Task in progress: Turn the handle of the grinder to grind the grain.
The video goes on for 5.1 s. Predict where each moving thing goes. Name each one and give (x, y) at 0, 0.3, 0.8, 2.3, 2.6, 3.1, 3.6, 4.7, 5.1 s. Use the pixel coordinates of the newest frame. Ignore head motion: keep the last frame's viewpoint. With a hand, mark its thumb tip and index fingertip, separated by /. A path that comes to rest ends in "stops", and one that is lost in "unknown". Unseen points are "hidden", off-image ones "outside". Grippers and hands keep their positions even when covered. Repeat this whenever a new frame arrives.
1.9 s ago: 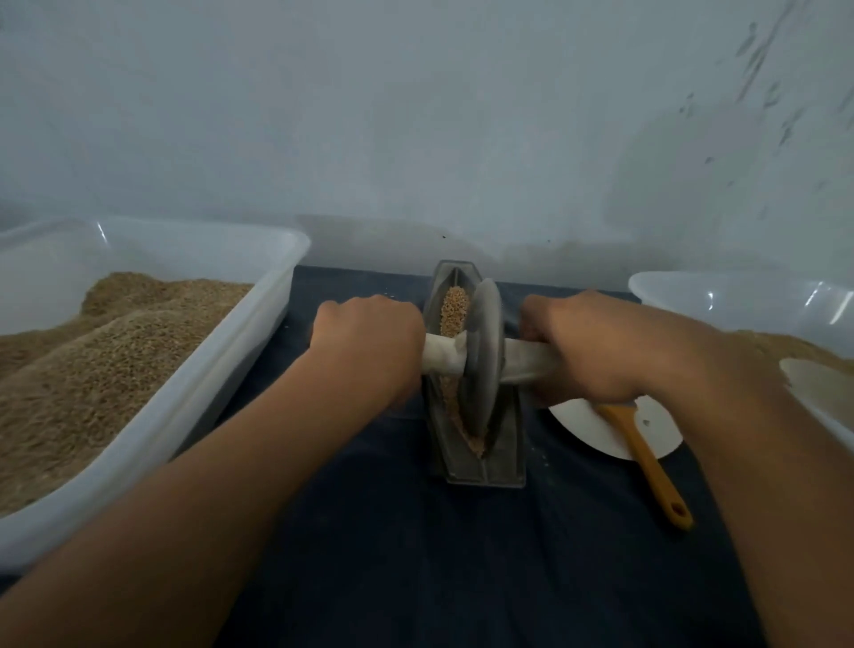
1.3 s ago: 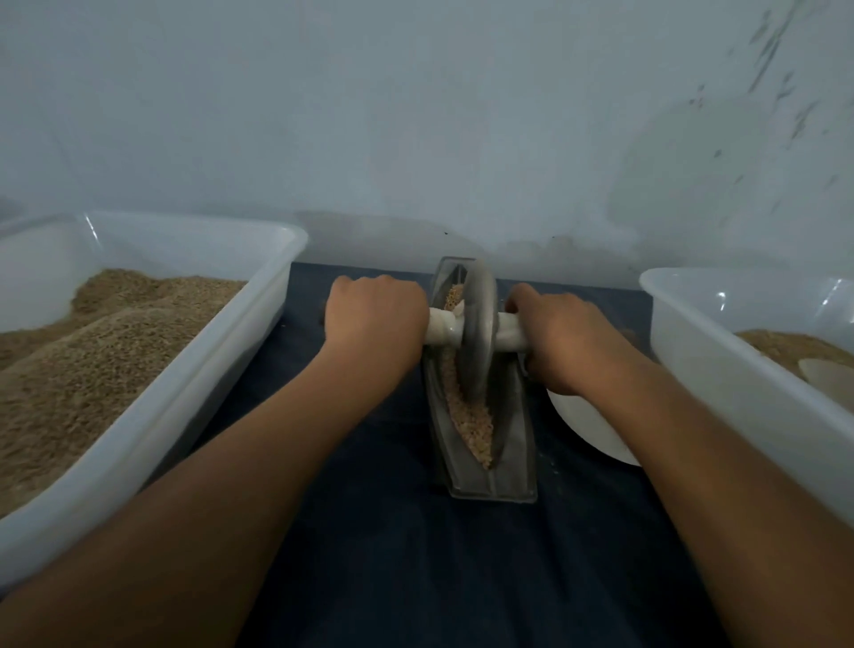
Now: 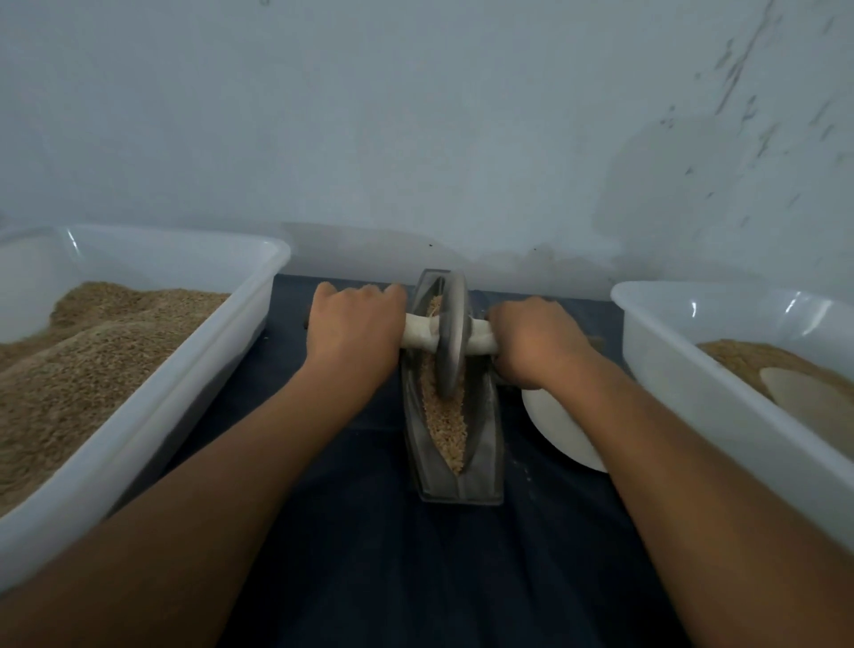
metal grinding wheel with wooden axle handle: (452, 335) (457, 350) (450, 366) (454, 317) (454, 328) (460, 354) (463, 374) (454, 326) (455, 321)
left hand: (384, 327)/(385, 312) (382, 341)/(386, 324) (375, 378)/(379, 361) (388, 307)/(392, 296) (382, 323)/(388, 310) (384, 357)/(386, 324) (381, 395)/(381, 358) (385, 330)/(392, 313) (390, 318)/(394, 302)
right hand: (502, 356)/(498, 337) (507, 374)/(501, 355) (503, 405)/(508, 375) (500, 351)/(500, 338) (498, 346)/(493, 335) (501, 375)/(486, 351) (510, 421)/(513, 392) (498, 372)/(501, 361) (500, 366)/(494, 355)

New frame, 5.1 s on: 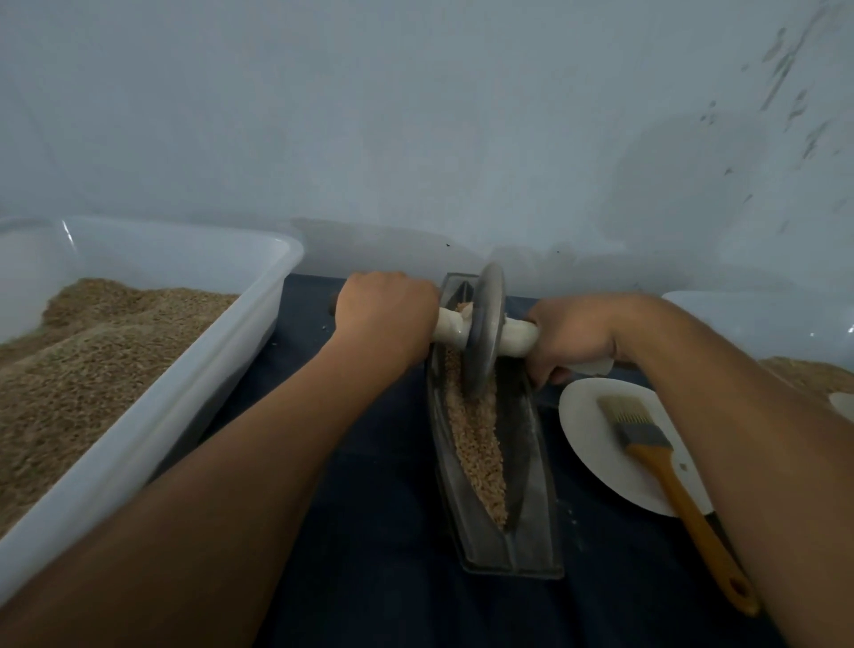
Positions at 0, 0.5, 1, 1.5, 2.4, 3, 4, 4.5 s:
metal grinding wheel with wooden axle handle: (484, 331) (483, 343) (487, 364) (495, 378) (494, 365) (483, 326) (497, 368) (500, 385)
left hand: (412, 327)/(416, 309) (413, 334)/(419, 317) (412, 362)/(415, 334) (405, 383)/(407, 347) (407, 371)/(406, 347) (404, 330)/(405, 313) (409, 364)/(413, 328) (394, 406)/(398, 367)
right hand: (535, 384)/(527, 370) (532, 394)/(525, 372) (542, 385)/(536, 372) (539, 382)/(534, 358) (525, 372)/(518, 342) (527, 352)/(524, 325) (534, 384)/(550, 367) (550, 397)/(552, 379)

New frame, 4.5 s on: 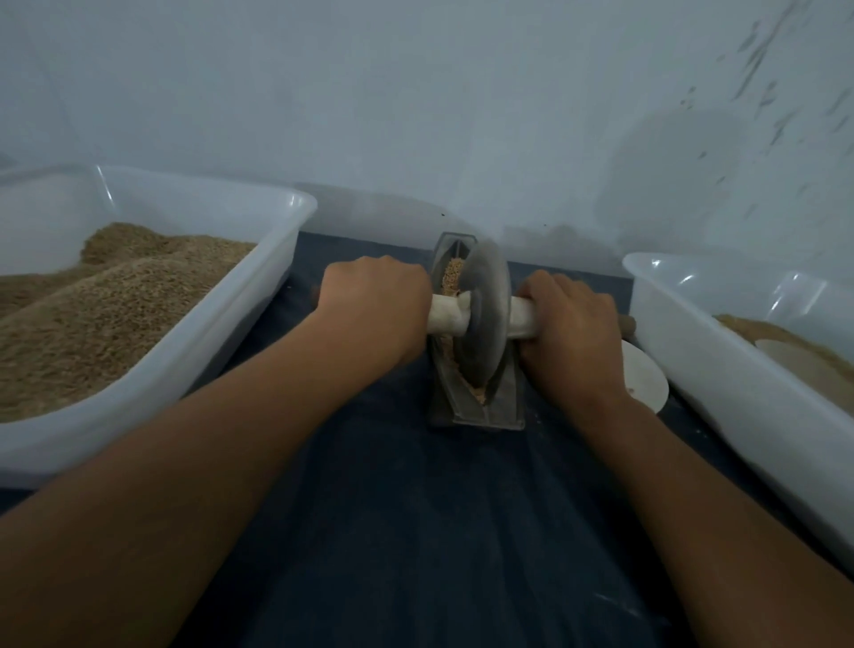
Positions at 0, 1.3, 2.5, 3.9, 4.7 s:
metal grinding wheel with wooden axle handle: (486, 315) (479, 270) (489, 315) (477, 263) (475, 282)
left hand: (398, 329)/(401, 299) (407, 264)/(414, 251) (411, 307)/(419, 288) (409, 247)/(421, 231) (406, 271)/(419, 250)
right hand: (526, 327)/(528, 312) (516, 304)/(513, 290) (528, 350)/(547, 321) (514, 301)/(509, 282) (521, 307)/(517, 286)

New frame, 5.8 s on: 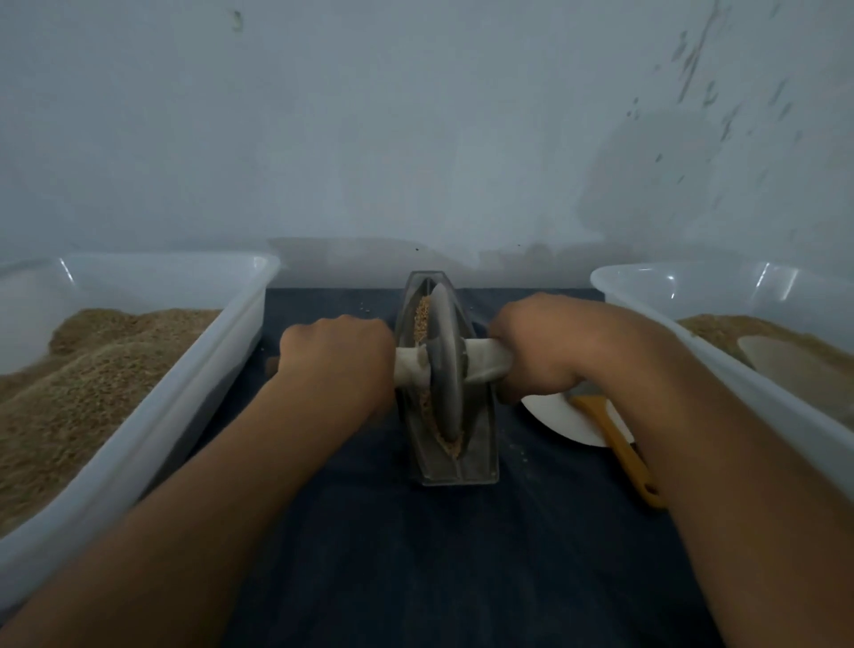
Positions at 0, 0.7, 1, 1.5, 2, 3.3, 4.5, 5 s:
metal grinding wheel with wooden axle handle: (447, 363) (446, 359) (450, 352) (443, 335) (442, 317) (449, 333) (448, 357) (457, 356)
left hand: (377, 385)/(371, 360) (380, 381)/(375, 352) (374, 356)/(379, 337) (376, 337)/(381, 325) (377, 311)/(383, 302) (373, 331)/(383, 308) (382, 372)/(381, 344) (380, 358)/(377, 336)
right hand: (497, 396)/(503, 370) (496, 394)/(495, 367) (492, 369)/(483, 341) (492, 357)/(483, 334) (487, 348)/(477, 325) (492, 347)/(485, 338) (498, 366)/(487, 353) (481, 367)/(490, 337)

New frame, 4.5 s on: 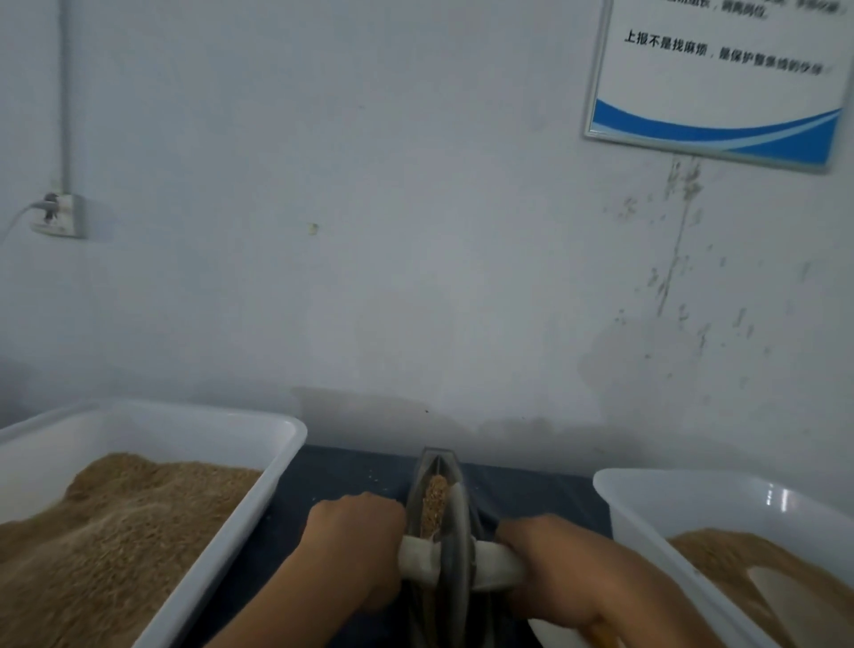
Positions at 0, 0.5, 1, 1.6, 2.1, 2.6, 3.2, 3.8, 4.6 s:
metal grinding wheel with wooden axle handle: (456, 562) (466, 567) (464, 554) (450, 527) (453, 513) (458, 545) (455, 542) (448, 509) (453, 536)
left hand: (389, 573)/(391, 537) (391, 559)/(389, 529) (386, 564)/(391, 517) (380, 529)/(387, 496) (388, 510)/(391, 485) (386, 547)/(391, 505) (384, 539)/(389, 507) (381, 505)/(388, 493) (389, 536)/(393, 510)
right hand: (506, 583)/(495, 561) (491, 587)/(499, 548) (499, 536)/(499, 509) (491, 537)/(479, 505) (489, 527)/(484, 508) (505, 547)/(498, 519) (502, 553)/(497, 532) (499, 525)/(491, 495) (495, 535)/(491, 528)

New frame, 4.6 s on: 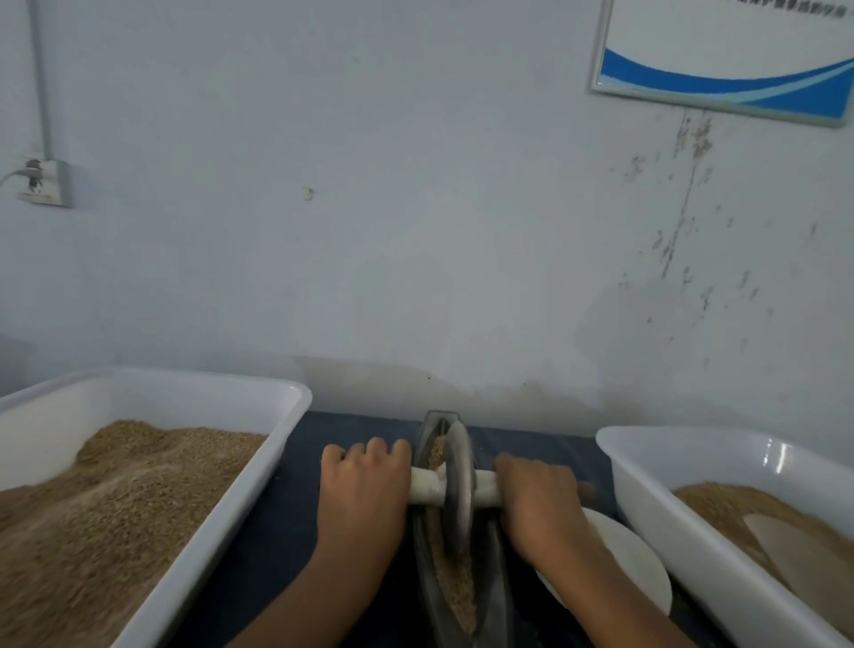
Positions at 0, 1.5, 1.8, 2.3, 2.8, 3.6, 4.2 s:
metal grinding wheel with wooden axle handle: (459, 488) (462, 495) (456, 478) (456, 464) (457, 477) (474, 520) (465, 506)
left hand: (396, 489)/(399, 464) (390, 498)/(388, 477) (388, 479)/(389, 462) (388, 464)/(392, 445) (391, 478)/(393, 457) (395, 529)/(391, 492) (391, 514)/(392, 480)
right hand: (500, 486)/(496, 479) (497, 511)/(491, 483) (498, 493)/(491, 461) (487, 470)/(480, 439) (497, 481)/(491, 461) (522, 574)/(521, 541) (511, 541)/(508, 520)

